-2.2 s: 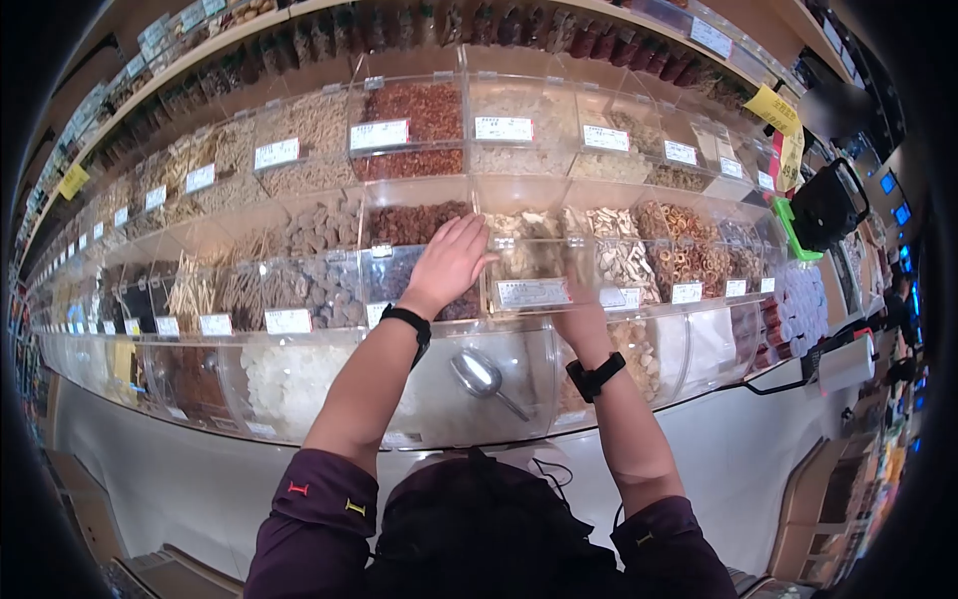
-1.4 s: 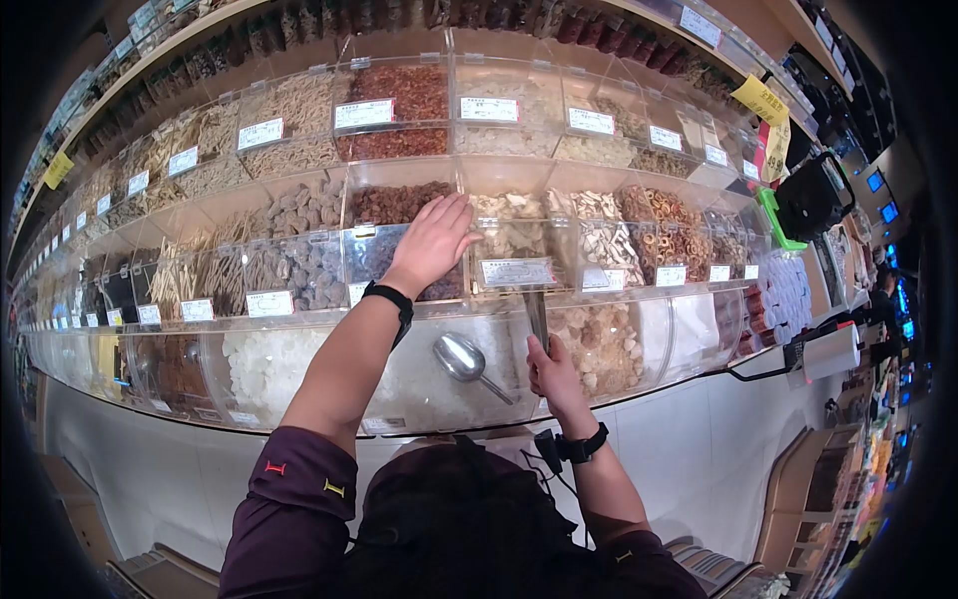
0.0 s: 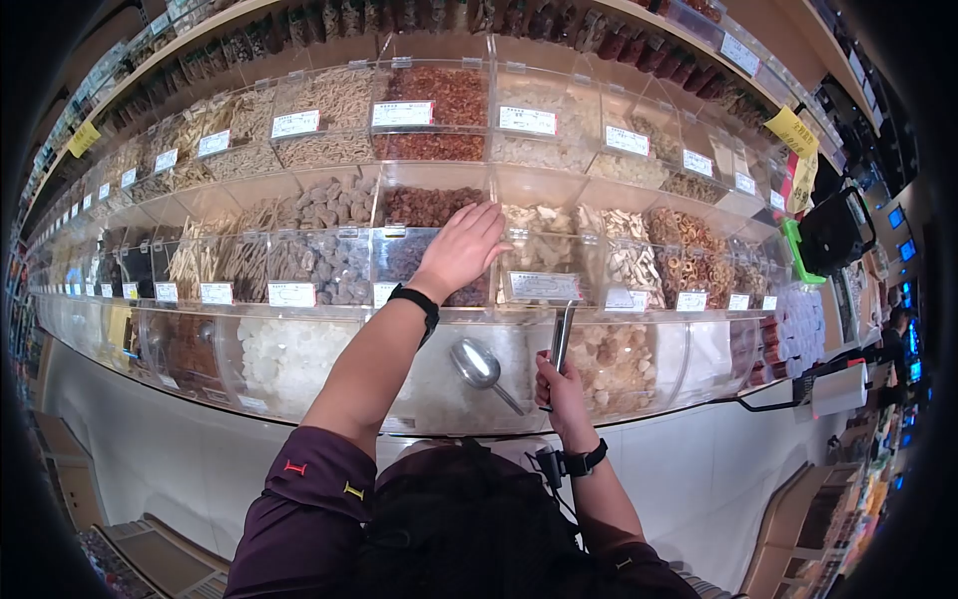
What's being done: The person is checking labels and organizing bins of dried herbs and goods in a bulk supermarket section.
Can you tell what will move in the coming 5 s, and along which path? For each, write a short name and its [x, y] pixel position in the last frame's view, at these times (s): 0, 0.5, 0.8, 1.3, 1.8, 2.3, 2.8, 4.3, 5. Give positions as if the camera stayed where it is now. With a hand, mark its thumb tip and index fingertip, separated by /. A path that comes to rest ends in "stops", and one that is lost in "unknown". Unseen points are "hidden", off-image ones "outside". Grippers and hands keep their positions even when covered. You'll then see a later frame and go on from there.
metal tongs: [558, 347] [560, 350] [559, 352] [584, 353] [558, 329] [571, 329] [540, 308] [560, 312] [549, 310]
right hand: [539, 353]/[540, 354] [555, 346]/[540, 357] [561, 345]/[541, 364] [588, 338]/[575, 363] [559, 310]/[552, 334] [561, 301]/[550, 331] [538, 325]/[558, 334] [550, 312]/[558, 338] [545, 320]/[569, 338]

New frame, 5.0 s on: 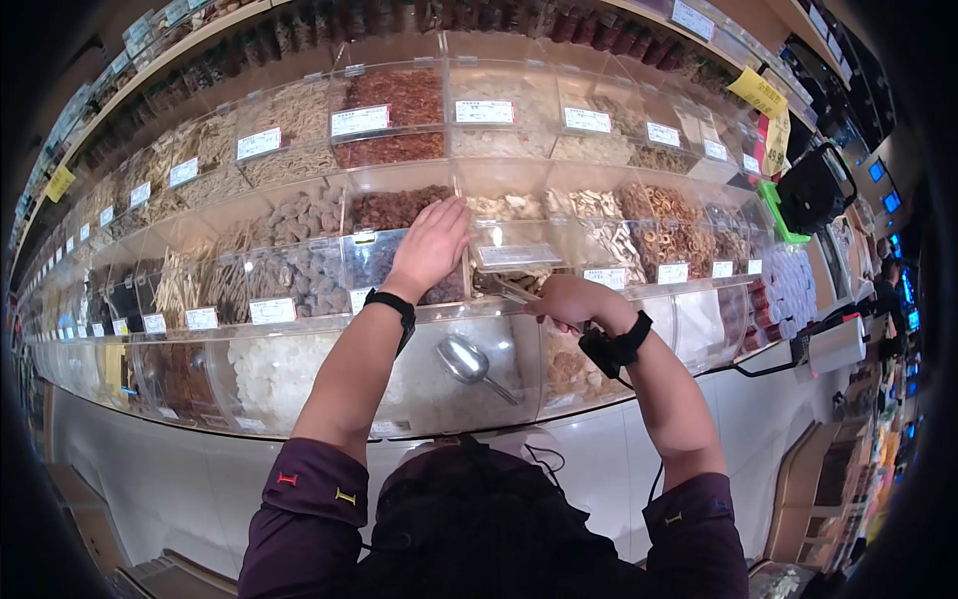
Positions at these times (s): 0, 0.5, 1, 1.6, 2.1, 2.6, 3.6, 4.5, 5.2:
metal tongs: [522, 297] [556, 286] [538, 293] [558, 291] [548, 285] [541, 289] [567, 291] [599, 285] [579, 282]
right hand: [519, 306]/[546, 321] [546, 287]/[560, 310] [536, 298]/[572, 319] [560, 302]/[572, 317] [539, 288]/[560, 303] [536, 294]/[556, 302] [564, 297]/[570, 303] [621, 291]/[621, 291] [600, 296]/[604, 299]

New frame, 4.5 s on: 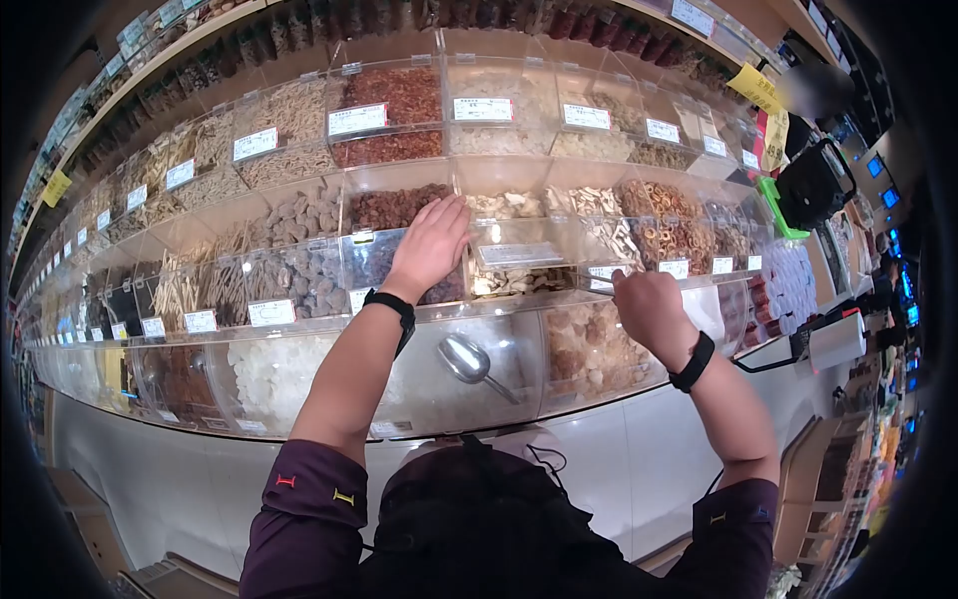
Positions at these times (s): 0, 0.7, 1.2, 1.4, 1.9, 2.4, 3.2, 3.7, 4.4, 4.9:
metal tongs: [602, 285] [581, 281] [586, 278] [590, 278] [574, 280] [596, 287] [598, 282] [598, 282] [584, 282] [578, 278]
right hand: [623, 290]/[624, 290] [603, 295]/[606, 298] [605, 298]/[606, 298] [610, 299]/[612, 298] [600, 294]/[602, 296] [611, 294]/[623, 304] [609, 298]/[622, 302] [621, 306]/[622, 294] [606, 297]/[609, 297] [606, 285]/[607, 291]

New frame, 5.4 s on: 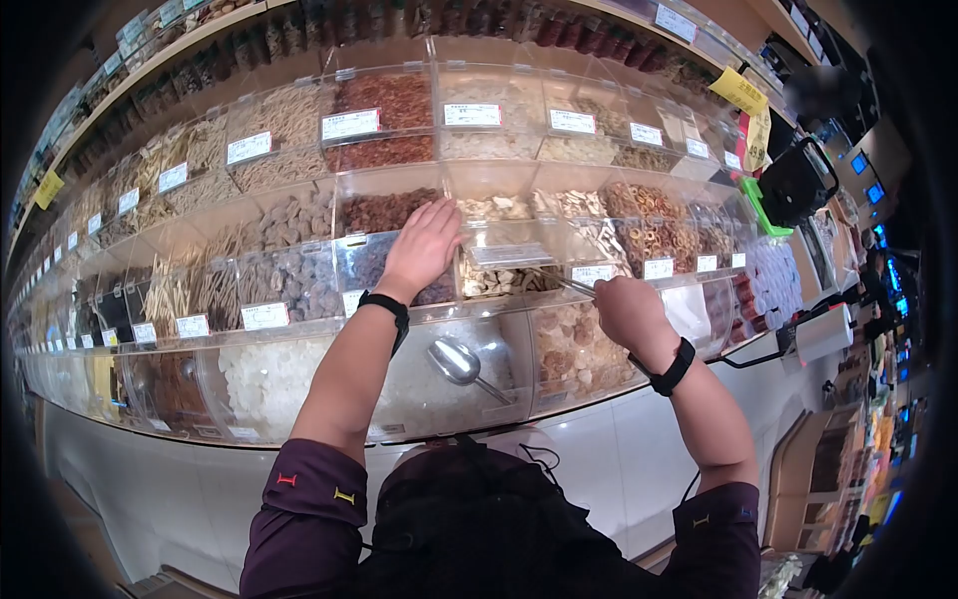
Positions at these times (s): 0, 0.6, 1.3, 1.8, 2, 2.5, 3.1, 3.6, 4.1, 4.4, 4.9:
metal tongs: [581, 288] [555, 279] [543, 270] [521, 271] [533, 271] [515, 273] [520, 273] [505, 284] [498, 277] [499, 276] hidden
right hand: [607, 300]/[606, 302] [561, 287]/[573, 301] [541, 280]/[550, 290] [525, 282]/[530, 282] [531, 283]/[540, 280] [529, 283]/[528, 282] [532, 287]/[533, 285] [530, 305]/[529, 305] [524, 293]/[519, 276] [511, 289]/[506, 267] [503, 260]/[501, 261]

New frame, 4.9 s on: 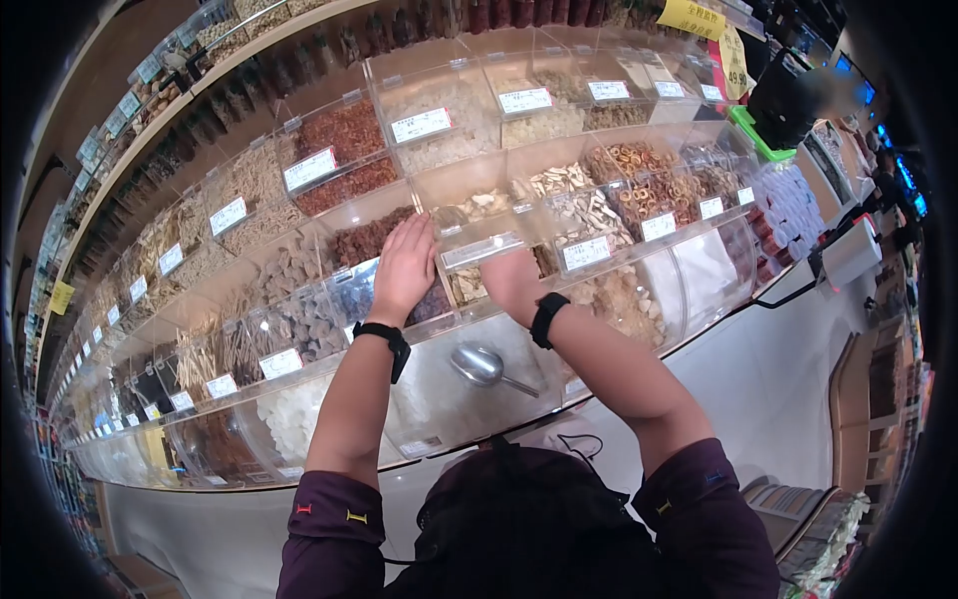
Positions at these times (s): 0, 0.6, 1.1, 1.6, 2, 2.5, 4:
metal tongs: hidden hidden [496, 209] [498, 209] [492, 213] [529, 262] [543, 258]
right hand: [488, 259]/[489, 260] [494, 269]/[496, 273] [517, 256]/[518, 255] [509, 238]/[504, 218] [504, 234]/[505, 224] [569, 275]/[550, 251] [569, 276]/[576, 276]

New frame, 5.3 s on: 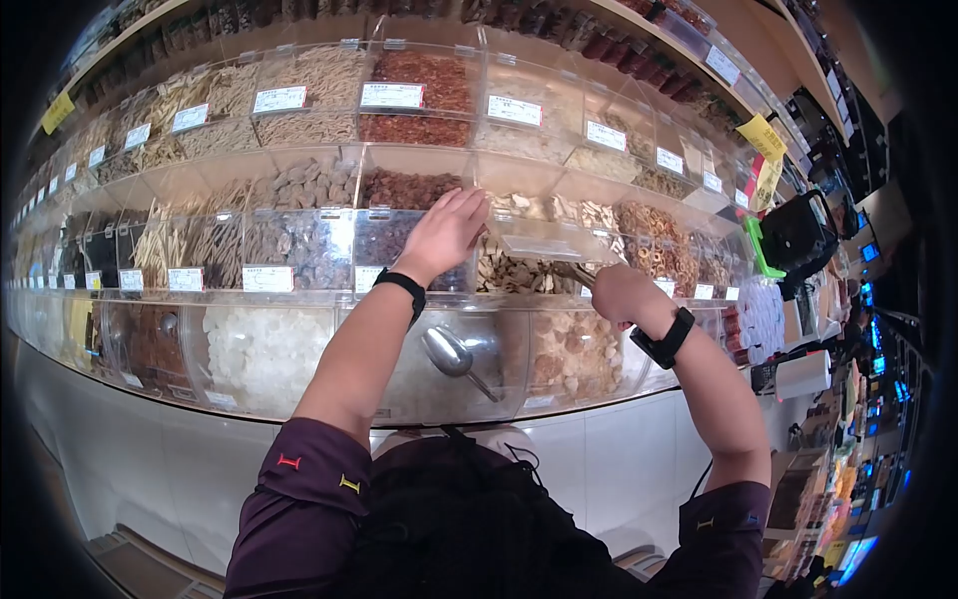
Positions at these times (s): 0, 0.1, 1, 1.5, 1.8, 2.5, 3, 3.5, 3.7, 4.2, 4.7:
metal tongs: [579, 276] [579, 278] [577, 288] [570, 283] [573, 284] [553, 275] [568, 284] [547, 275] [546, 272] [537, 276] [532, 284]
right hand: [604, 293]/[608, 307] [604, 296]/[607, 307] [601, 296]/[605, 305] [590, 303]/[592, 306] [591, 306]/[592, 308] [556, 290]/[558, 275] [573, 304]/[577, 307] [555, 294]/[558, 282] [557, 290]/[559, 267] [549, 297]/[549, 266] [549, 311]/[543, 278]

